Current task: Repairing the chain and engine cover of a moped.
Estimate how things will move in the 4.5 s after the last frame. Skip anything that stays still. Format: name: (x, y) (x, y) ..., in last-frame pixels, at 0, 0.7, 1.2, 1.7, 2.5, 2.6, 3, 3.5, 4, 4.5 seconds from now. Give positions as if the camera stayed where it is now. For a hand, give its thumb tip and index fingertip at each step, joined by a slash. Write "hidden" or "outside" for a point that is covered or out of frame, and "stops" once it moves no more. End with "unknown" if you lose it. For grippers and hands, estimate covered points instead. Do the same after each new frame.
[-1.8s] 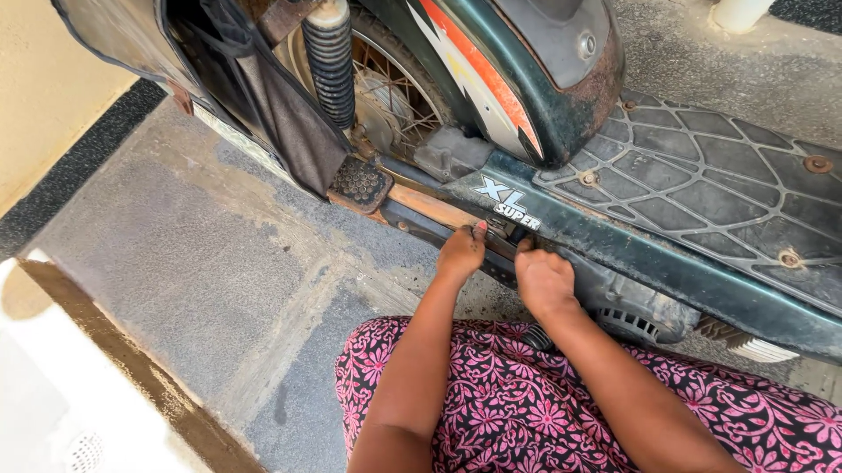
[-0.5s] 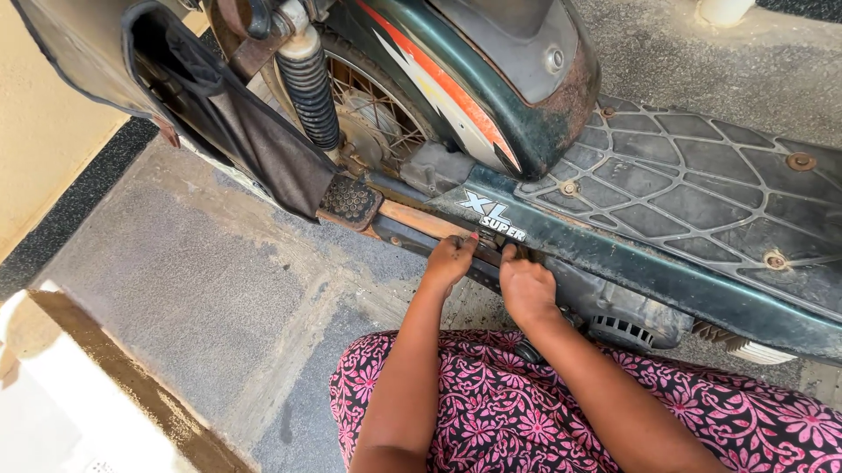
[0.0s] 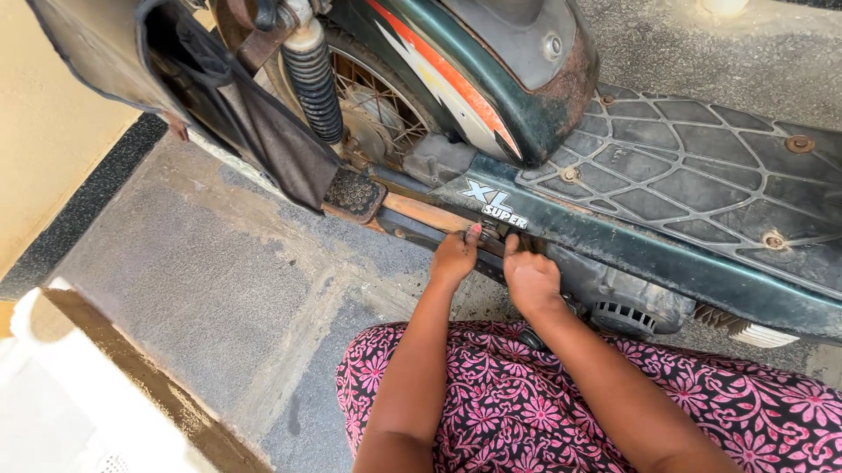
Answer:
metal spanner: (492, 238) (491, 241) (488, 245) (486, 247) (481, 239) (483, 241) (482, 237) (483, 243) (475, 252) (485, 253)
left hand: (476, 227)/(469, 240) (477, 227)/(468, 238) (476, 233)/(464, 244) (474, 235)/(462, 252) (468, 229)/(461, 244) (467, 229)/(464, 243) (468, 228)/(463, 245) (467, 231)/(465, 248) (469, 228)/(460, 243) (460, 251)/(448, 267)
right hand: (519, 266)/(518, 250) (517, 265)/(515, 253) (507, 263)/(509, 259) (505, 262)/(507, 265) (504, 260)/(504, 250) (504, 263)/(505, 259) (504, 262)/(504, 248) (505, 261)/(507, 252) (469, 274)/(478, 280) (477, 261)/(475, 260)

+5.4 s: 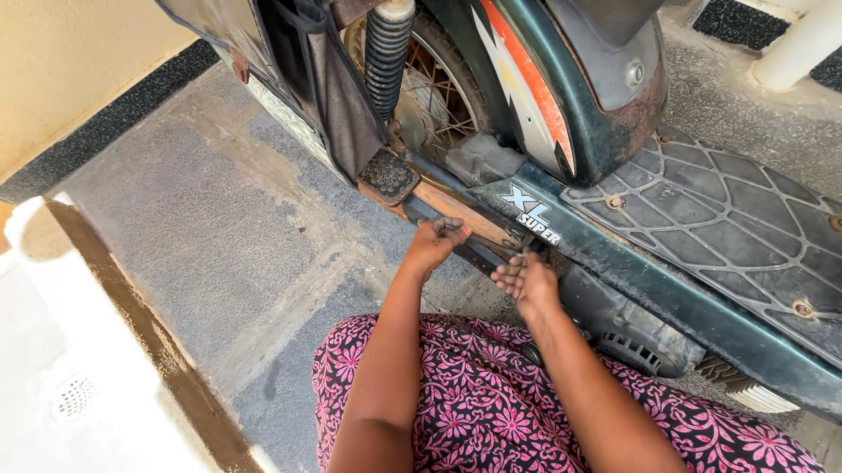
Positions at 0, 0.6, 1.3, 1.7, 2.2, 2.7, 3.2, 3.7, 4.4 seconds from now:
left hand: (464, 231)/(463, 227) (467, 223)/(447, 218) (469, 222)/(440, 215) (469, 221)/(445, 218) (466, 212)/(454, 220) (457, 213)/(459, 235) (455, 214)/(455, 238) (452, 210)/(456, 236) (461, 211)/(458, 238)
right hand: (528, 250)/(512, 263) (523, 250)/(505, 263) (511, 253)/(506, 276) (515, 244)/(515, 268) (514, 245)/(513, 270) (509, 250)/(508, 273) (505, 250)/(501, 276) (507, 250)/(498, 276) (489, 261)/(499, 280)

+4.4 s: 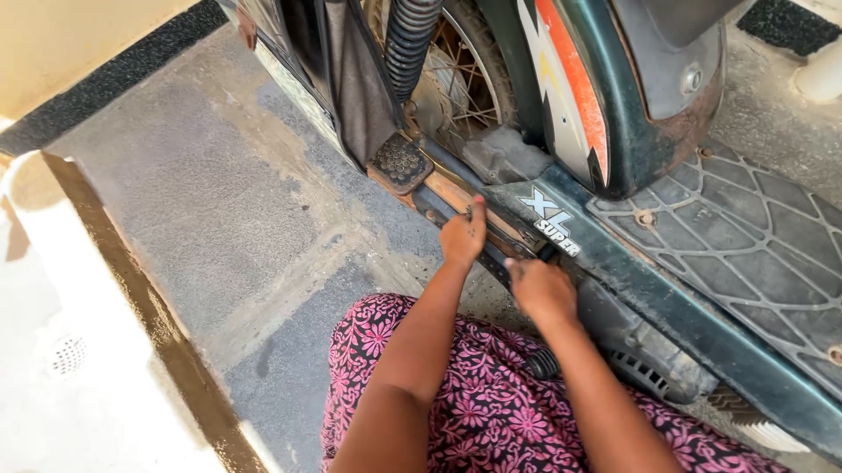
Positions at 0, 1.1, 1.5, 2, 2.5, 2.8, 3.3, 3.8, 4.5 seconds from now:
metal spanner: (497, 234) (503, 227) (507, 225) (516, 231) (518, 230) (518, 229) (512, 221) stops
left hand: (482, 201)/(476, 228) (473, 196)/(469, 208) (475, 198)/(470, 210) (483, 192)/(475, 213) (489, 188)/(480, 208) (486, 187)/(482, 207) (488, 182)/(479, 197) (478, 183)/(472, 196) (481, 181)/(471, 199)
right hand: (510, 256)/(518, 276) (500, 226)/(482, 238) (504, 223)/(490, 231) (506, 218)/(492, 226) (513, 216)/(500, 227) (511, 213)/(494, 222) (509, 210)/(483, 210) stops

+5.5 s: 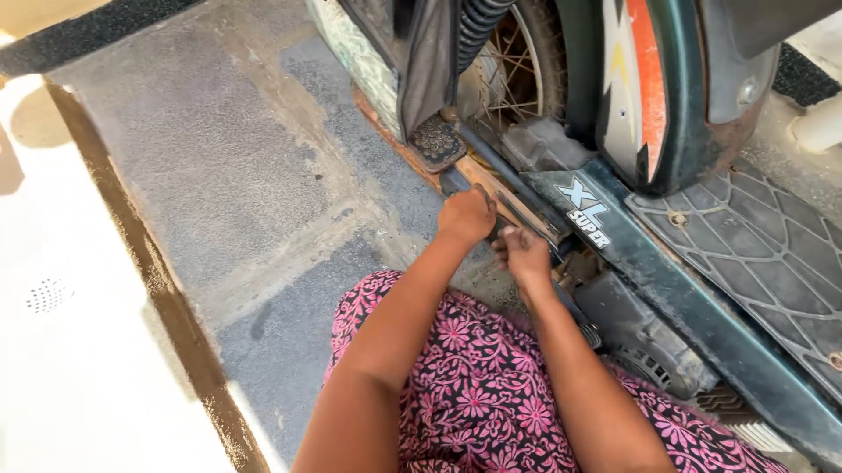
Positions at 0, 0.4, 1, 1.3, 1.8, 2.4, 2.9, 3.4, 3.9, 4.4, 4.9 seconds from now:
metal spanner: (513, 229) hidden hidden hidden hidden hidden hidden hidden hidden (489, 286) hidden
left hand: (493, 196)/(474, 198) (472, 174)/(465, 172) (477, 177)/(461, 176) (486, 178)/(482, 176) (485, 178)/(481, 175) (465, 173)/(463, 170) (465, 173)/(462, 172) (471, 165)/(467, 164) (478, 160)/(475, 159) (473, 151)/(472, 152) (455, 148)/(457, 148)
right hand: (510, 226)/(499, 232) (481, 194)/(478, 177) (483, 195)/(485, 195) (486, 192)/(489, 188) (476, 199)/(485, 162) (477, 203)/(470, 173) (487, 217)/(482, 199) (479, 207)/(463, 177) (450, 246)/(447, 219) (520, 267)/(493, 255) (472, 276)/(475, 275)

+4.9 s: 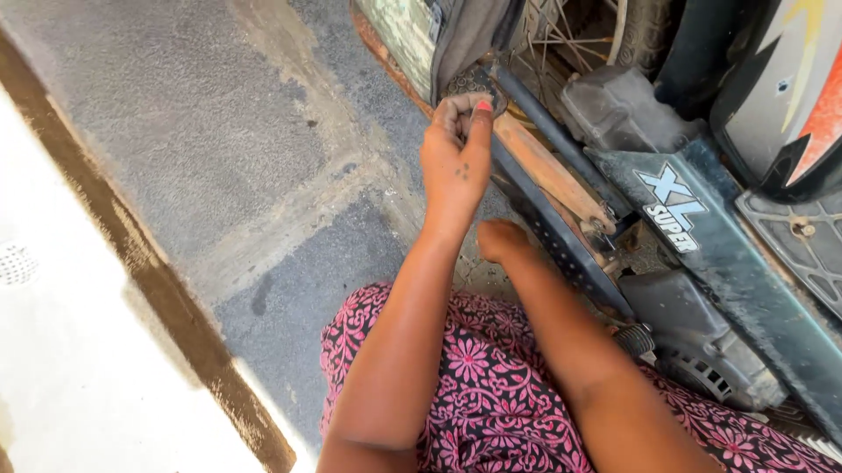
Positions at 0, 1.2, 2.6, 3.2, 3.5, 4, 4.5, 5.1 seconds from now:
left hand: (484, 106)/(485, 105) (525, 149)/(509, 138) (556, 208)/(549, 196) (564, 201)/(554, 181) (568, 207)/(554, 176) (560, 214)/(535, 189) (566, 206)/(549, 173) (532, 186)/(532, 169)
right hand: (483, 243)/(486, 241) (465, 246)/(469, 244) (600, 253)/(606, 230) (597, 256)/(604, 244) (596, 251)/(598, 249) (602, 243)/(605, 242) (597, 249)/(598, 248) (594, 253)/(606, 246)

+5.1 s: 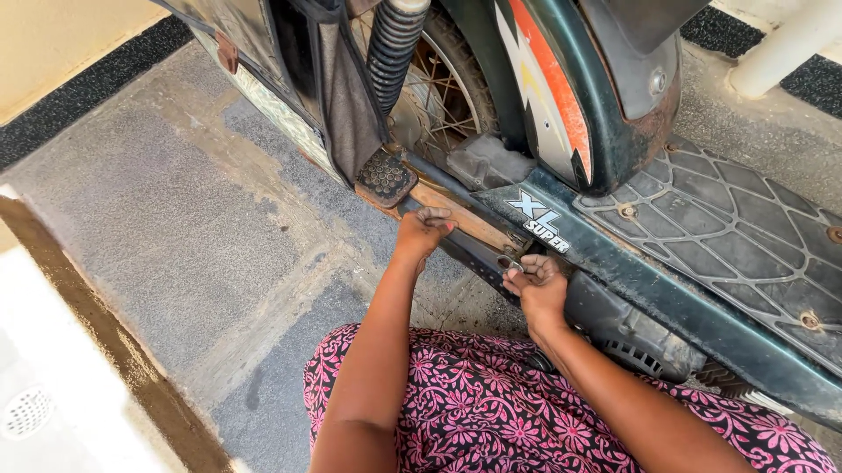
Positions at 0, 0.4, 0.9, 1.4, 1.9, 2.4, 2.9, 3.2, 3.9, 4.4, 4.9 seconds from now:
left hand: (452, 225)/(450, 213) (455, 224)/(454, 213) (458, 224)/(451, 219) (456, 228)/(445, 239) (465, 224)/(465, 244) (472, 220)/(463, 244) (462, 216)/(453, 243) (459, 214)/(454, 233) (451, 214)/(442, 234) (451, 215)/(440, 233) (440, 210)/(437, 231)
right hand: (514, 268)/(523, 260) (516, 263)/(524, 257) (516, 263)/(524, 258) (515, 261)/(523, 258) (513, 261)/(520, 261) (510, 261)/(517, 262) (508, 258)/(502, 281) (504, 256)/(494, 284) (496, 254)/(488, 284) stops

